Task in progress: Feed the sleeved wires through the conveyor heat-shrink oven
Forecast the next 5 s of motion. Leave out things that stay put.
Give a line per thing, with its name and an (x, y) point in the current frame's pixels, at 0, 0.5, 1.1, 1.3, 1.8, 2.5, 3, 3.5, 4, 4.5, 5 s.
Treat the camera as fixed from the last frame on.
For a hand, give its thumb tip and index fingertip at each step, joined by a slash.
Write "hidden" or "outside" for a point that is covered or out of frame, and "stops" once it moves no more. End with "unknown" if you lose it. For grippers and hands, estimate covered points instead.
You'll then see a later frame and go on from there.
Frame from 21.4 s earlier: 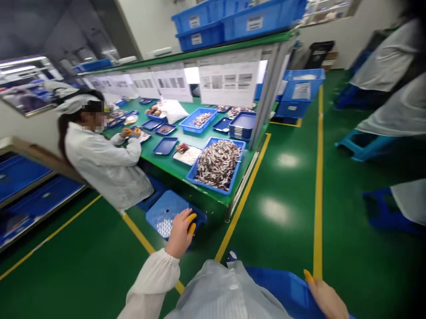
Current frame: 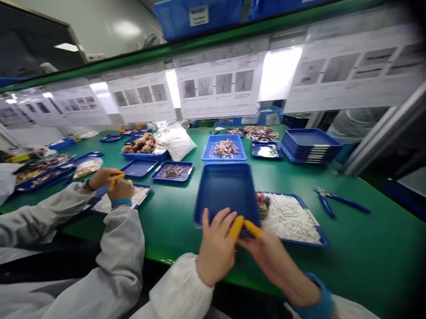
empty dark blue tray: (226, 195) (210, 204) stops
thin branched wire assembly: hidden hidden hidden hidden hidden (280, 212) (283, 214) (287, 215) (291, 219) (284, 213) (283, 212)
left hand: (230, 237)/(242, 220) (207, 230)/(219, 227) (285, 223)/(296, 220) (262, 220)/(278, 212) (250, 209)/(248, 200) (286, 218)/(282, 225) (286, 219)/(283, 230) (294, 223)/(291, 236) (297, 227)/(291, 240) (289, 220)/(285, 230) (288, 218)/(286, 229)
right hand: (243, 221)/(235, 215) (285, 232)/(276, 221) (300, 208)/(291, 209) (300, 203)/(294, 203) (294, 203)/(287, 198) (285, 208)/(284, 209) (296, 204)/(294, 208) (291, 203)/(291, 208) (288, 205)/(289, 210) (293, 212)/(291, 209) (291, 204)/(295, 203)

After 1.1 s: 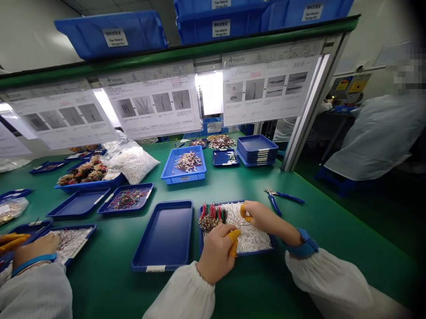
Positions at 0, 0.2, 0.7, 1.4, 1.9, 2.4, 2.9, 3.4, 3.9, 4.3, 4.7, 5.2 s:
thin branched wire assembly: hidden hidden hidden (230, 228) (234, 230) (236, 230) (239, 235) (234, 228) (234, 227) (233, 226) (233, 229) (234, 230)
left hand: (235, 239)/(245, 233) (213, 244)/(225, 232) (202, 233)/(202, 221) (236, 234)/(234, 242) (236, 235)/(235, 248) (242, 238)/(240, 255) (245, 242)/(241, 259) (238, 236)/(236, 248) (237, 234)/(238, 245) (235, 232)/(240, 229) (236, 235)/(239, 227) (235, 234)/(241, 233)
right hand: (251, 216)/(244, 219) (249, 211)/(245, 213) (242, 215)/(234, 212) (234, 223)/(234, 224) (243, 217)/(242, 220) (237, 217)/(239, 221) (234, 220)/(237, 224) (246, 221)/(245, 218) (241, 216)/(246, 212) (235, 224)/(239, 221) (234, 224)/(233, 219) (240, 212)/(236, 207)

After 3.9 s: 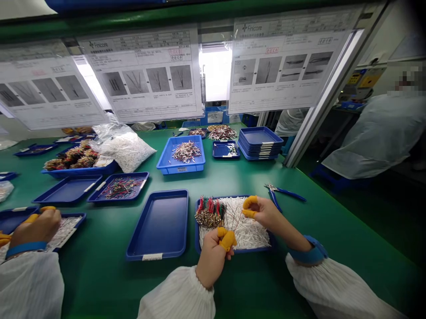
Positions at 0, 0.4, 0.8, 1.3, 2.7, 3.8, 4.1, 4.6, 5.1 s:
left hand: (236, 233)/(235, 244) (234, 231)/(239, 227) (234, 234)/(238, 226) (233, 233)/(239, 232) (236, 234)/(237, 240) (237, 238)/(237, 246) (237, 238)/(237, 244) (237, 238)/(237, 247) (239, 244)/(239, 253)
right hand: (240, 213)/(245, 209) (234, 222)/(238, 218) (232, 222)/(231, 216) (240, 210)/(235, 204) (247, 202)/(243, 200) (245, 206)/(241, 202) (245, 207)/(241, 204) stops

